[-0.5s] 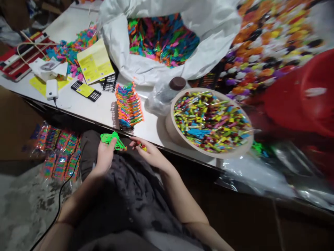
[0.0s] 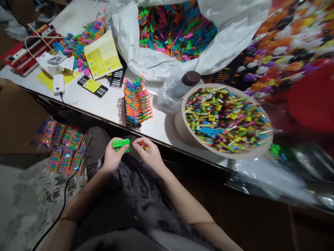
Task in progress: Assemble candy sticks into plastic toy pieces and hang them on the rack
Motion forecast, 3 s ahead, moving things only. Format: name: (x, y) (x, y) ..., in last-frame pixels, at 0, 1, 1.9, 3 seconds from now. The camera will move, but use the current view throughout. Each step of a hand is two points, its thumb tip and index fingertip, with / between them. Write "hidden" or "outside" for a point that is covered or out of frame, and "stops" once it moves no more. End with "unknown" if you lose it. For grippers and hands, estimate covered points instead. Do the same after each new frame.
green plastic toy piece: (121, 144) (118, 142) (123, 141) (125, 122)
small bunch of candy sticks: (144, 146) (139, 146) (138, 147) (143, 154)
left hand: (128, 144)/(123, 142) (124, 144)/(119, 140) (128, 143)/(122, 141) (127, 124)/(125, 124)

